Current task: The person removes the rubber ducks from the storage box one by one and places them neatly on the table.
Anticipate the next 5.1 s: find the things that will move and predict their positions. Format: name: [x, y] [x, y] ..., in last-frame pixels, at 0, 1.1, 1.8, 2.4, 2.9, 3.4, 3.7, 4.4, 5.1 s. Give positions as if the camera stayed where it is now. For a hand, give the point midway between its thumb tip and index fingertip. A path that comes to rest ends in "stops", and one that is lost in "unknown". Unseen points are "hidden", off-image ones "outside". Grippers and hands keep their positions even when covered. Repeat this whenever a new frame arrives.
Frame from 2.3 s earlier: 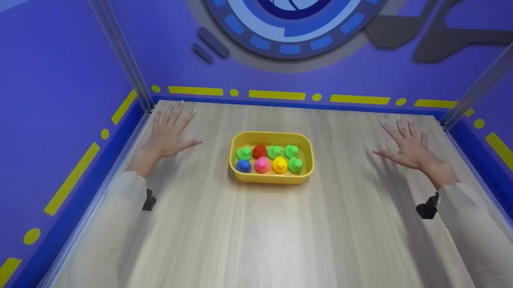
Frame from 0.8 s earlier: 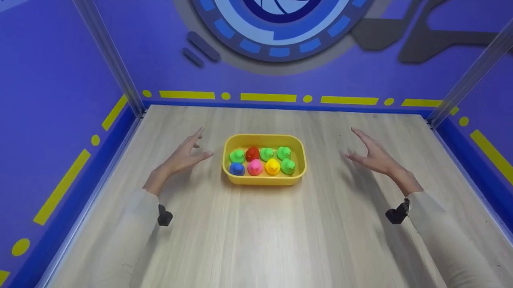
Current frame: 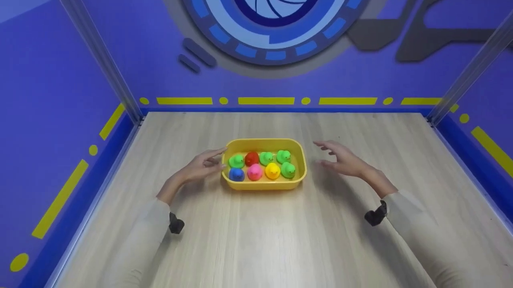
green rubber duck: [288, 170] [288, 170] [287, 170] [284, 167] [287, 159] [290, 157] [297, 157] [304, 154] [320, 153]
right hand: [318, 155] [291, 170] [289, 175] [284, 170] [286, 165] [287, 161] [294, 159] [303, 157] [319, 157]

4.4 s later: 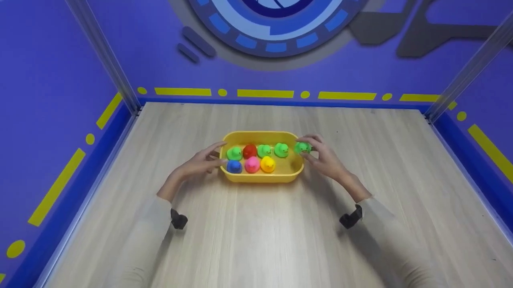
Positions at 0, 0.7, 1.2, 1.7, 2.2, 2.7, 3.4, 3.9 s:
green rubber duck: [302, 148] [318, 147] [320, 154] stops
right hand: [301, 150] [317, 151] [320, 157] [319, 160] [321, 160] [326, 152] [306, 147] [282, 156]

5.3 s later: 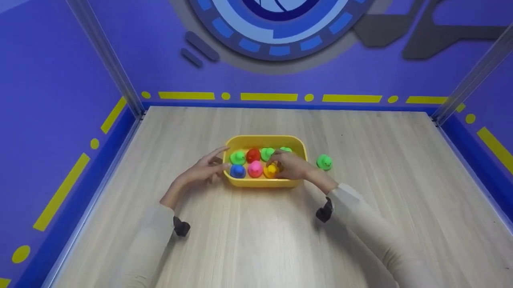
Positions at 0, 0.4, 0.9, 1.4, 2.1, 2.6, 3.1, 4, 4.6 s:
yellow rubber duck: [271, 170] [270, 169] [273, 162] [285, 153] [305, 150] [314, 150] [328, 149] [342, 156] [342, 164]
right hand: [273, 174] [272, 172] [274, 166] [288, 156] [305, 155] [314, 155] [328, 153] [343, 159] [342, 166]

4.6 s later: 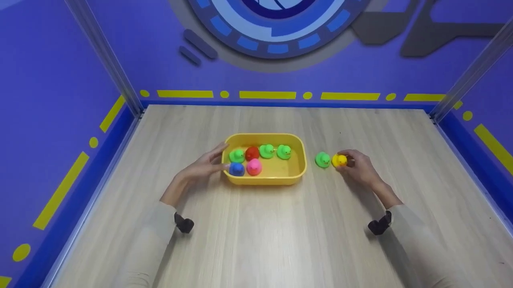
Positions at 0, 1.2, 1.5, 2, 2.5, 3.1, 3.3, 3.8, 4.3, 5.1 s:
pink rubber duck: [254, 167] [254, 167] [254, 167] [254, 167] [254, 167] [254, 167] [253, 169] [256, 167] [264, 156] [279, 148]
right hand: [340, 163] [337, 157] [324, 156] [298, 154] [271, 160] [256, 171] [254, 172] [257, 170] [264, 161] [278, 155]

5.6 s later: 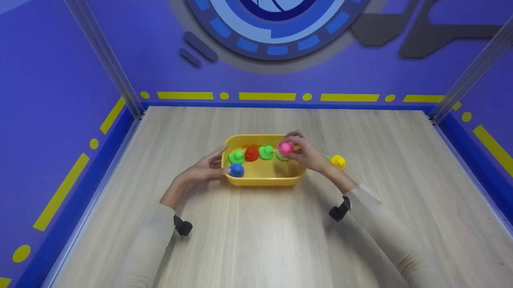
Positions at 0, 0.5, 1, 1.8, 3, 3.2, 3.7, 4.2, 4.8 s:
pink rubber duck: [286, 148] [297, 146] [317, 147] [346, 152] [360, 165] [358, 167] [354, 164] stops
right hand: [284, 155] [295, 151] [317, 152] [347, 156] [361, 167] [359, 170] [355, 167] [357, 166] [350, 154]

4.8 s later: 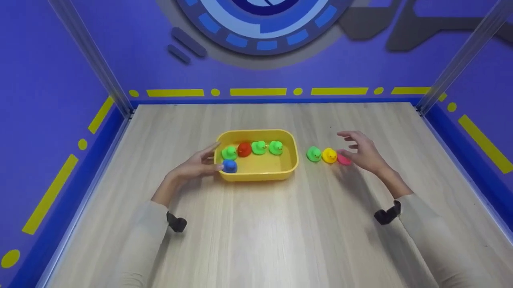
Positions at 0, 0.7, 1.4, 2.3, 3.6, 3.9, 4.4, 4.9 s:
blue rubber duck: [229, 166] [229, 166] [229, 166] [229, 167] [235, 167] [243, 163] [252, 157] [272, 147]
right hand: [341, 147] [303, 141] [255, 153] [232, 171] [238, 171] [245, 168] [252, 162] [272, 152]

